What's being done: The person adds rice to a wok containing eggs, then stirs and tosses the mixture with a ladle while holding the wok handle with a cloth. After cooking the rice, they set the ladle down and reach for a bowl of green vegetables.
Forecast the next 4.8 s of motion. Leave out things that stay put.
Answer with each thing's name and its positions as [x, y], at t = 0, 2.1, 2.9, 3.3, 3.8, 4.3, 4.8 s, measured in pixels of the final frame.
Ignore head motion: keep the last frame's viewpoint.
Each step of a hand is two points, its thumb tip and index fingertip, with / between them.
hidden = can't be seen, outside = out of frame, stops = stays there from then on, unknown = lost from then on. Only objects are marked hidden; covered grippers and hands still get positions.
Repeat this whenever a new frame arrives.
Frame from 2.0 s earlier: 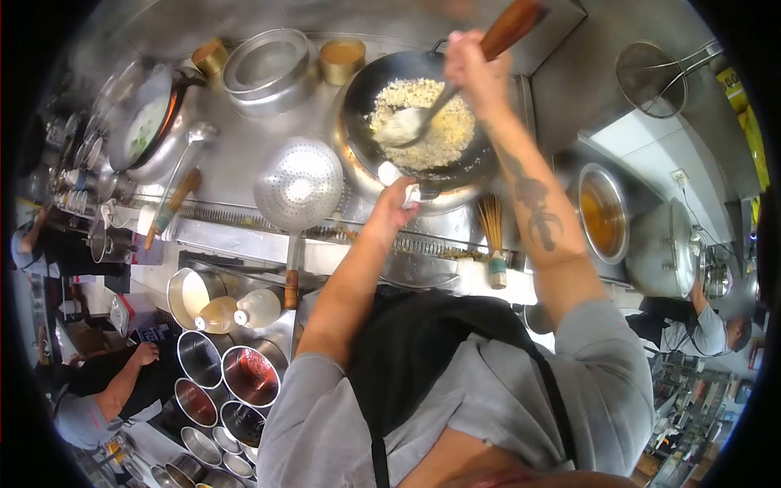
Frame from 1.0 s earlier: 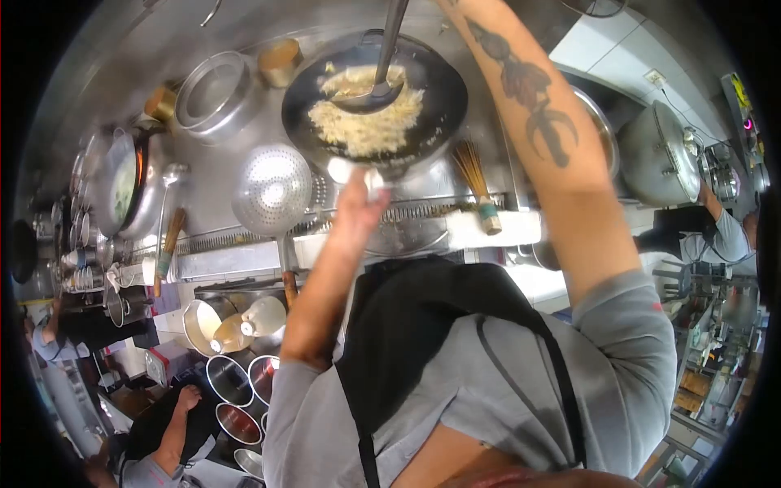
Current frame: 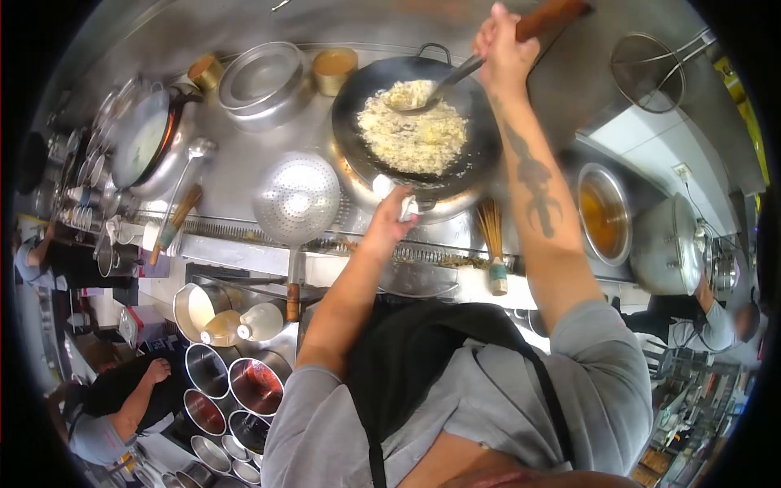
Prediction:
metal ladle with wooden handle: [467, 67] hidden [468, 76] [455, 74] [434, 81] [423, 110] [488, 95]
egg fried rice: [412, 129] hidden [419, 134] [416, 135] [414, 136] [417, 147] [436, 141]

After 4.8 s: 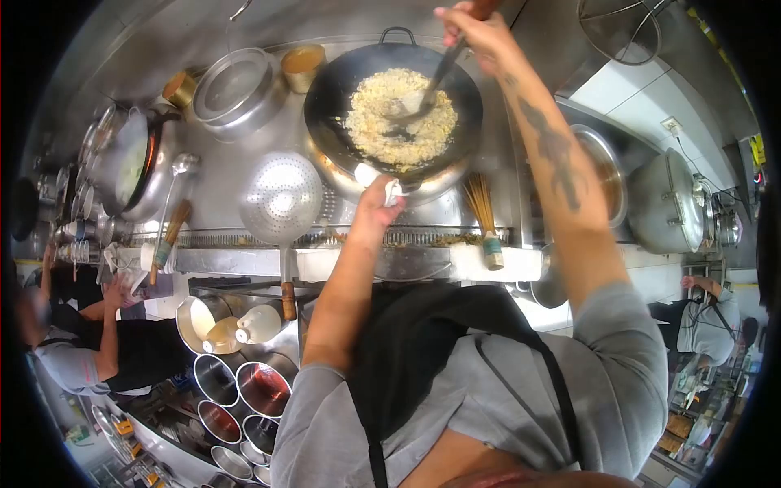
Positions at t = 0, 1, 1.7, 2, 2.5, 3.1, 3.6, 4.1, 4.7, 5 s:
black wok: [393, 112] hidden [389, 111] [386, 112] [384, 110] [391, 110] [389, 134] [399, 147] [397, 139] [389, 109]
metal ladle with wooden handle: [447, 63] hidden [419, 70] [402, 66] [402, 54] [452, 53] [453, 62] [443, 57] [480, 39] [414, 74]
white cloth: [378, 182] hidden [376, 180] [374, 180] [375, 180] [375, 181] [389, 211] [394, 253] [378, 226] [373, 179]
egg fried rice: [399, 118] hidden [387, 122] [385, 117] [387, 119] [395, 119] [388, 135] [403, 137] [397, 104] [382, 118]

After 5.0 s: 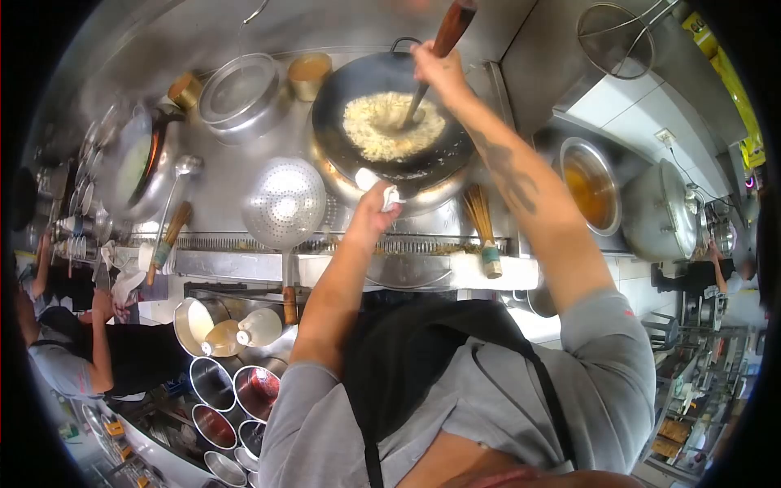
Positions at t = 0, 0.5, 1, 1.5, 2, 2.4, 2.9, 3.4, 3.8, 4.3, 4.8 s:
black wok: [395, 120] [393, 117] [394, 121] [399, 153] [402, 155] [400, 147] [395, 121] [391, 122] [393, 124] [398, 141] [399, 159]
metal ladle with wooden handle: [423, 85] [425, 59] [398, 79] [446, 90] [457, 74] [485, 58] [438, 53] [408, 73] [423, 86] [434, 92] [453, 83]
white cloth: [377, 187] [377, 188] [376, 187] [388, 218] [387, 225] [380, 230] [376, 189] [376, 188] [375, 188] [386, 212] [388, 226]
egg fried rice: [392, 126] [391, 123] [395, 128] [397, 169] [405, 161] [406, 114] [390, 122] [391, 128] [391, 131] [394, 168] [400, 165]
left hand: [390, 182]/[390, 183] [390, 182]/[389, 184] [390, 182]/[389, 183] [402, 210]/[407, 209] [399, 211]/[406, 209] [390, 223]/[394, 222] [388, 183]/[390, 185] [388, 183]/[389, 183] [388, 183]/[389, 183] [401, 221]/[404, 217] [401, 210]/[407, 207]
right hand: [436, 22]/[441, 35] [404, 10]/[410, 19] [366, 35]/[381, 44] outside/[472, 8] outside outside outside/[453, 15] [386, 27]/[395, 35] [391, 28]/[401, 41] [458, 2]/[456, 13] outside

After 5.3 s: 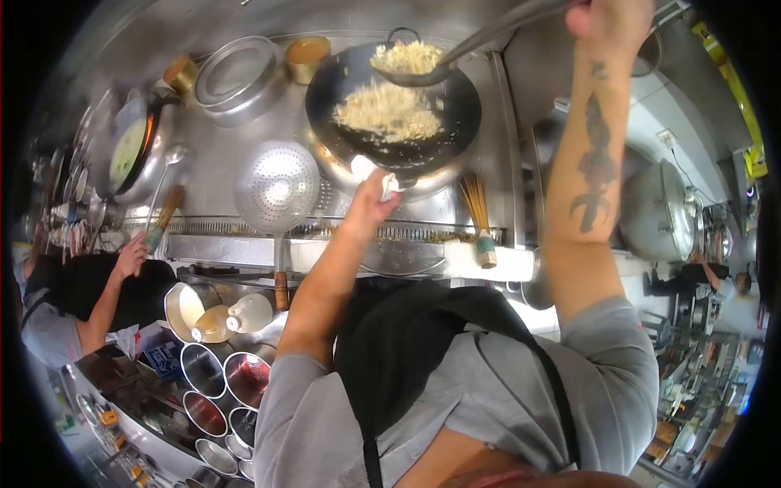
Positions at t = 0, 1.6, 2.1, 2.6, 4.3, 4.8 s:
black wok: [393, 107] [389, 103] [400, 121] [399, 141] [393, 106] hidden
metal ladle with wooden handle: [488, 33] [425, 58] [437, 79] [449, 68] [401, 68] hidden
white cloth: [373, 173] [375, 171] [381, 197] [381, 208] [373, 172] hidden
egg fried rice: [388, 110] [378, 109] [400, 143] [398, 140] [397, 114] hidden
left hand: [387, 173]/[389, 174] [389, 167]/[389, 169] [395, 205]/[399, 201] [390, 190]/[398, 189] [387, 165]/[387, 167] unknown
right hand: outside [387, 4]/[407, 17] outside/[455, 6] outside/[453, 5] [374, 17]/[386, 32] unknown

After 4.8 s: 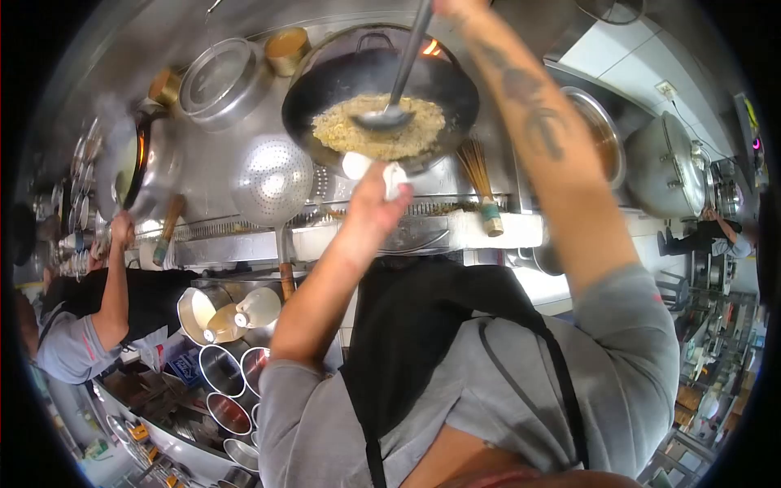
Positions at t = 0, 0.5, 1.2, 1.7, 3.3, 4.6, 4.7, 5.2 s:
black wok: hidden hidden [360, 79] [350, 80] [386, 122] [369, 84] stops
metal ladle with wooden handle: hidden hidden [379, 26] [364, 35] [424, 38] [381, 31] [387, 20] [366, 38]
white cloth: hidden hidden [359, 150] [358, 150] [381, 193] [312, 236] [312, 235] [315, 244]
egg fried rice: hidden hidden [330, 84] [334, 91] [387, 125] [370, 82] [370, 82] [373, 88]

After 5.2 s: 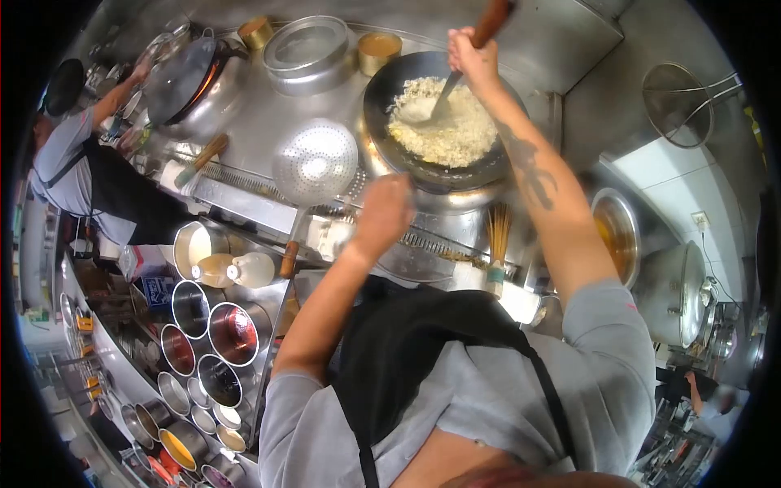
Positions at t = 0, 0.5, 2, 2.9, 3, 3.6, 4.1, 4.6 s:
metal ladle with wooden handle: [455, 77] [482, 90] [491, 89] [454, 78] [464, 72] [518, 84] [500, 76] [480, 71]
left hand: [405, 205]/[403, 178] [448, 197]/[442, 195] [449, 205]/[451, 189] [331, 358]/[333, 359] [327, 344]/[330, 344] [324, 347]/[320, 348] [319, 333]/[320, 335] [323, 361]/[321, 361]
right hand: [455, 26]/[464, 37] [466, 43]/[475, 56] [499, 36]/[506, 45] [453, 30]/[462, 42] [448, 24]/[460, 37] [519, 41]/[524, 52] [511, 31]/[511, 39] [488, 26]/[490, 39]

